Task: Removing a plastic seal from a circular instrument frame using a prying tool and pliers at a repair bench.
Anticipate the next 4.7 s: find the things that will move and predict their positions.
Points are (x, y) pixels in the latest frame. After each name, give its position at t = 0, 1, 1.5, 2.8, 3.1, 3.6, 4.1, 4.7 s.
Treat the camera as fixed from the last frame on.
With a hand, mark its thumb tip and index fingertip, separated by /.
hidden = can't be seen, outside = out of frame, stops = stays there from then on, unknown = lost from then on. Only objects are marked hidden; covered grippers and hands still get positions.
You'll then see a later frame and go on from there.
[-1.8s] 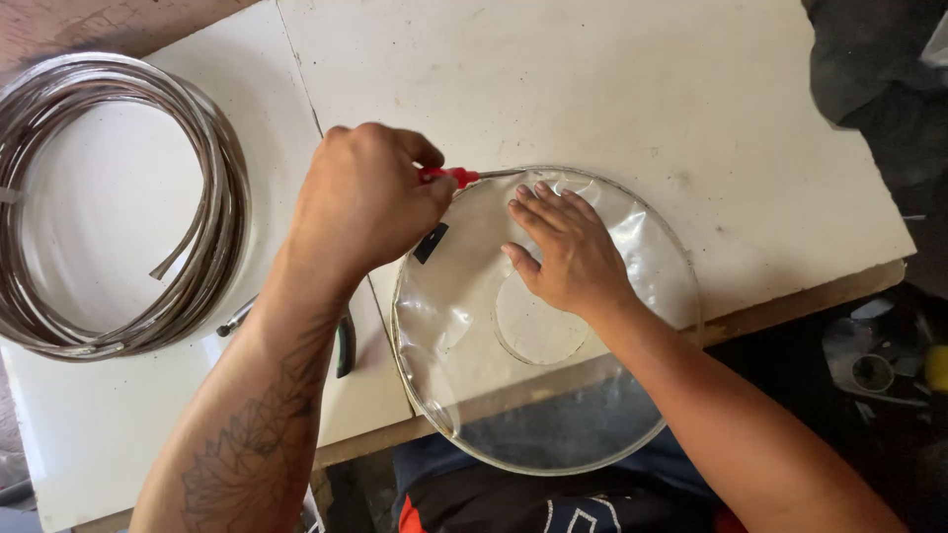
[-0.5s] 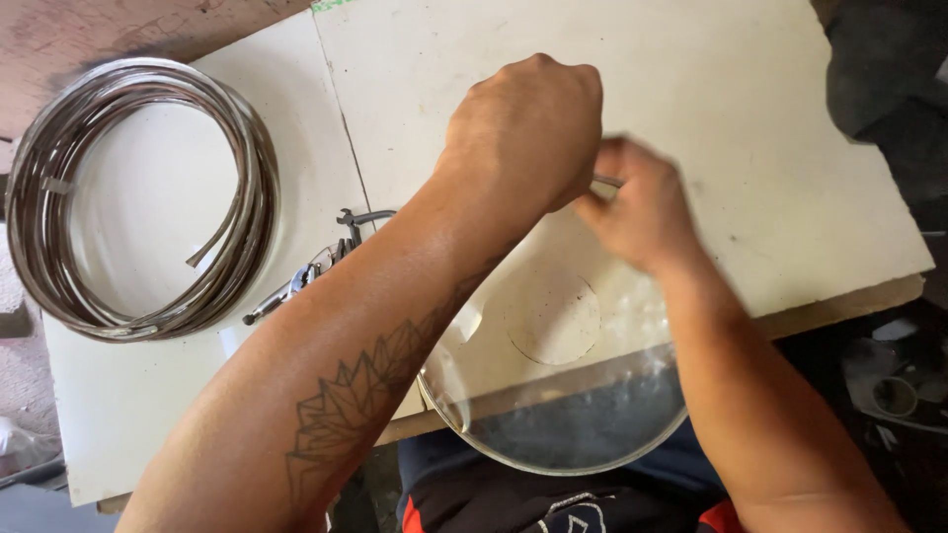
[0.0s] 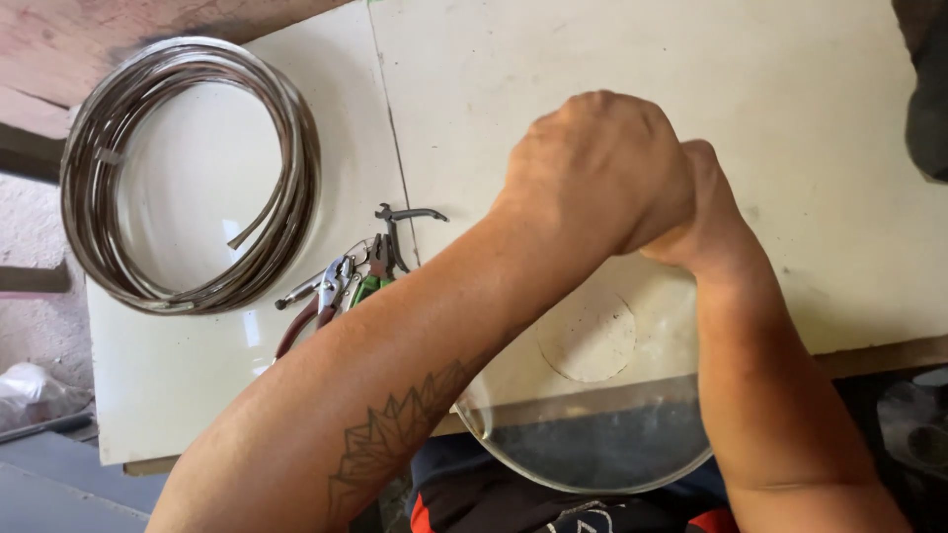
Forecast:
clear plastic drumhead with metal rim: (587, 343) (591, 308) stops
red-handled screwdriver: hidden (625, 154) (626, 126) (649, 98) (648, 97) (645, 99) (638, 100) (635, 94)
maroon-handled slip-joint pliers: (321, 305) (324, 301) (339, 285) (510, 230) stops
left hand: (644, 168)/(630, 159) (322, 340)/(299, 294) (338, 343)/(328, 294) (517, 290)/(490, 242) stops
right hand: (634, 207)/(667, 194) (592, 168)/(595, 155) (597, 154)/(592, 145) (604, 133)/(619, 101) (603, 135)/(619, 107) (601, 136)/(614, 107) (596, 135)/(610, 111) (592, 133)/(603, 104)

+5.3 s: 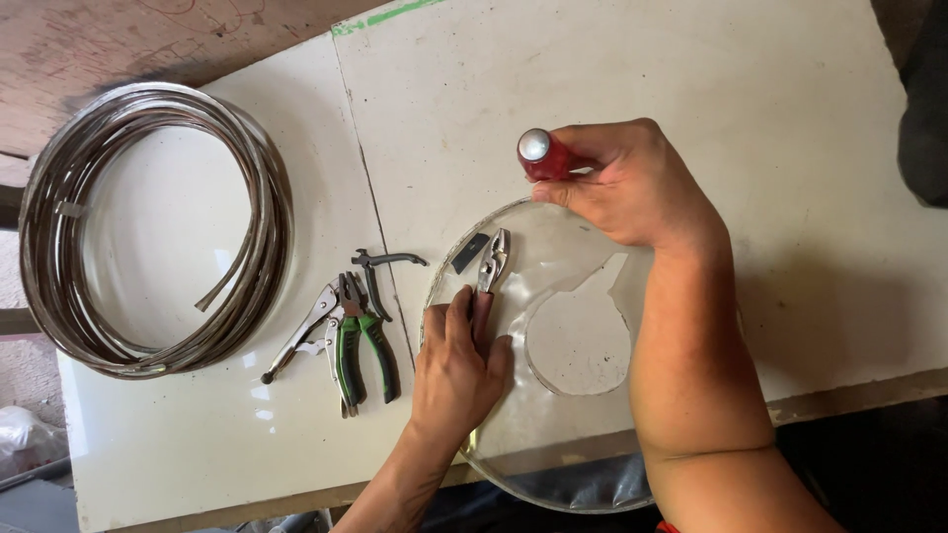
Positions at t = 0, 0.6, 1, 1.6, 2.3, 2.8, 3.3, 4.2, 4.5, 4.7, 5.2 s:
clear plastic drumhead with metal rim: (581, 349) (581, 349) (581, 349) (581, 349) (581, 349) (581, 349) (581, 349) (588, 321) (691, 330) (808, 321) (775, 312)
red-handled screwdriver: (547, 160) (563, 145) (585, 151) (568, 151) (567, 145) (628, 278) (525, 372) (306, 327) (311, 354) stops
maroon-handled slip-joint pliers: (484, 292) (500, 183) (553, 134) (529, 110) (498, 369) (422, 368) (326, 411) stops
small dark end-cutting nippers: (379, 271) (379, 271) (379, 271) (379, 271) (379, 271) (379, 271) (379, 271) (379, 271) (397, 256) (423, 263) (402, 255)
left hand: (502, 340)/(468, 290) (455, 267)/(455, 185) (476, 236)/(492, 147) (485, 216)/(451, 148) (486, 418)/(482, 355) (426, 396)/(404, 352) (539, 466)/(519, 393) (307, 378)/(284, 345) (386, 292)/(386, 260) (403, 280)/(405, 265) (428, 289)/(413, 269)
right hand: (532, 193)/(539, 173) (541, 181)/(547, 160) (540, 186)/(549, 171) (544, 183)/(565, 181) (548, 185)/(559, 164) (619, 286)/(606, 275) (509, 434)/(500, 412) (677, 452)/(665, 446) (835, 429)/(846, 398) outside (900, 207)/(943, 147)

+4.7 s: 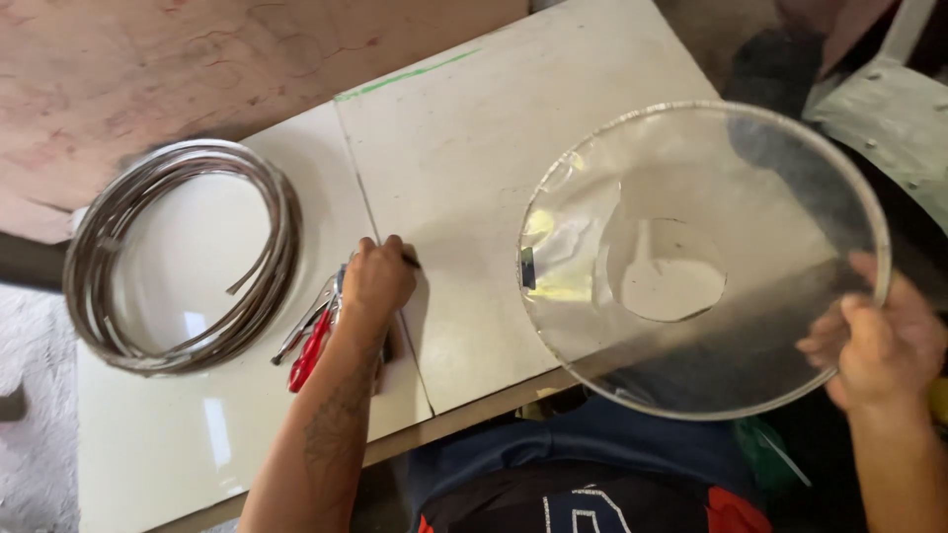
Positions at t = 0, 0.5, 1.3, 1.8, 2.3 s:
clear plastic drumhead with metal rim: (702, 261) (684, 266) (616, 263) (608, 255) (604, 250)
small dark end-cutting nippers: (407, 258) (391, 249) (405, 258) (425, 328) (433, 353)
left hand: (393, 263)/(394, 256) (413, 266)/(400, 255) (411, 260)/(412, 257) (421, 316)/(429, 322) (436, 354)/(431, 335)
right hand: (849, 302)/(851, 256) (721, 157)/(738, 122) (711, 254)/(772, 242) (678, 229)/(740, 217) (674, 221)/(730, 204)

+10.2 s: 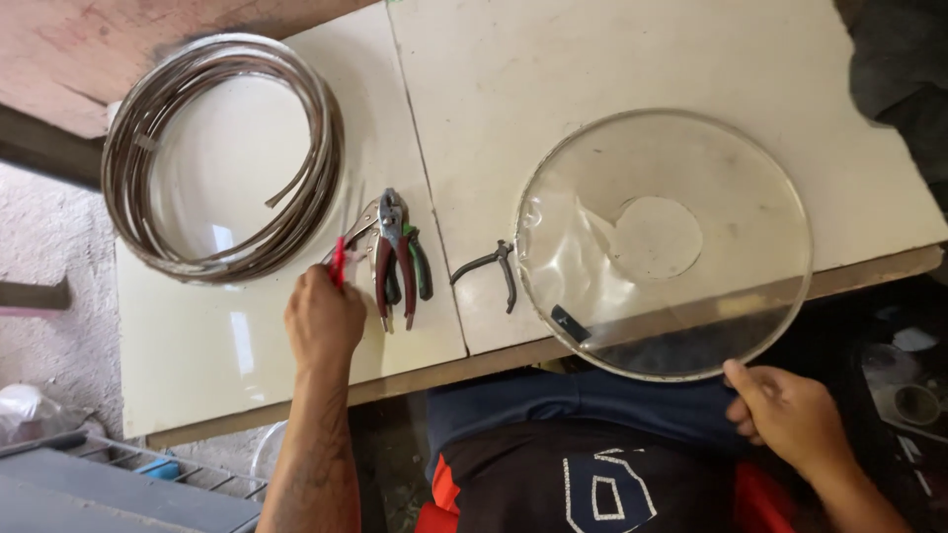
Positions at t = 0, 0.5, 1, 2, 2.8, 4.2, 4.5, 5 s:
clear plastic drumhead with metal rim: (664, 244) (663, 250) (661, 230) (633, 272) (633, 269) stops
red-handled screwdriver: (341, 249) (503, 245) (497, 235) (541, 193) (581, 163) (593, 152) (607, 132) (614, 133)
left hand: (341, 289)/(335, 281) (498, 279)/(478, 274) (500, 271)/(482, 269) (531, 244)/(519, 205) (542, 206)/(564, 187) (549, 200)/(572, 168) (573, 166)/(585, 151) (578, 158)/(581, 158)
right hand: (738, 363)/(731, 385) (615, 233)/(594, 205) (646, 162)/(643, 148) (598, 214)/(615, 164) (585, 209)/(603, 174) (591, 205)/(607, 176) (591, 204)/(608, 174) (592, 202)/(609, 168)

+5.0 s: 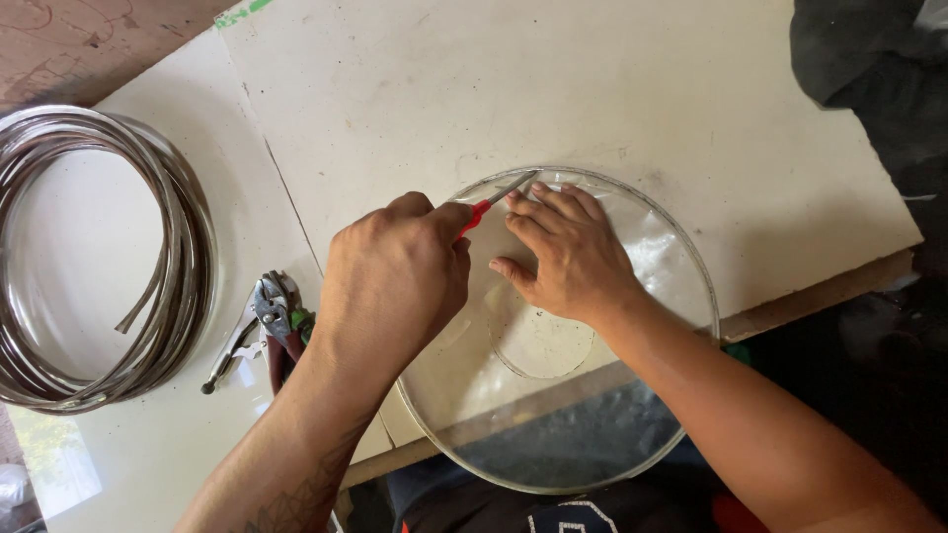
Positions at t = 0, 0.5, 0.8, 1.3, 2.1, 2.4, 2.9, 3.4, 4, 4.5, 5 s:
red-handled screwdriver: (478, 212) (513, 219) (513, 208) (527, 234) (533, 245) (532, 244) (539, 238) (537, 240) (545, 238) (548, 232) (540, 239)
left hand: (448, 237)/(455, 232) (505, 259)/(504, 262) (499, 260)/(506, 252) (527, 272)/(516, 273) (543, 292)/(530, 262) (540, 292)/(527, 264) (550, 285)/(540, 259) (545, 289)/(535, 261) (562, 274)/(553, 260) (563, 266)/(553, 258) (554, 282)/(541, 257)
right hand: (494, 259)/(509, 212) (519, 251)/(508, 208) (516, 253)/(507, 204) (515, 265)/(514, 227) (521, 256)/(511, 221) (522, 257)/(510, 222) (520, 259)/(507, 221) (520, 253)/(508, 221) (499, 276)/(510, 225) (509, 284)/(507, 227) (506, 265)/(504, 223)

